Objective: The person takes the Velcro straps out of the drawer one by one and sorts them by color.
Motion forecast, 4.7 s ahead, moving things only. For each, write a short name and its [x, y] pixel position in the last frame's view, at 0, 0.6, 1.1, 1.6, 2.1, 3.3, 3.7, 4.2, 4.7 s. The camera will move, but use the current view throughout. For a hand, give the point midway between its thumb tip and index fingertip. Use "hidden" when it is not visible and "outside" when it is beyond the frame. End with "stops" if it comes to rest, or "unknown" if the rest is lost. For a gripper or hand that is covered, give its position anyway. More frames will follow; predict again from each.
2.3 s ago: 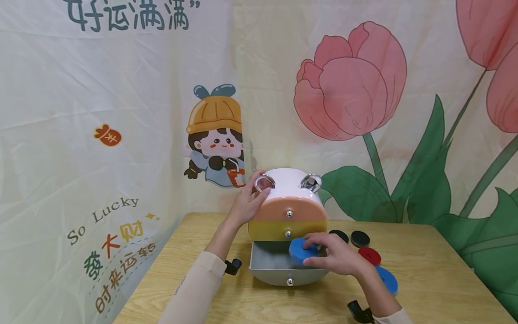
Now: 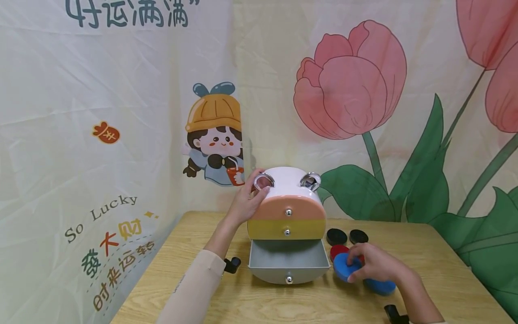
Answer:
blue Velcro strap roll: [347, 266] [349, 274] [349, 279] stops
right hand: [333, 271] [335, 276] [335, 279] [335, 280] [335, 280] [320, 254] [311, 248] [295, 253] [282, 264]

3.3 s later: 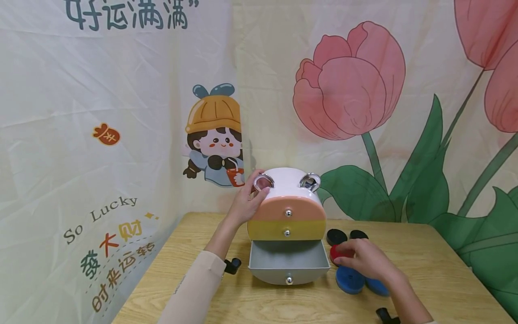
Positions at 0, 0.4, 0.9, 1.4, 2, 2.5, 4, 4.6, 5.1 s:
gray drawer with silver knob: [289, 266] [289, 266] [289, 266] [289, 266] [289, 266] [286, 266] [286, 256] [286, 252] [286, 250]
right hand: [320, 255] [311, 249] [295, 254] [282, 265] [272, 279] [273, 285] [272, 266] [271, 261] [272, 258]

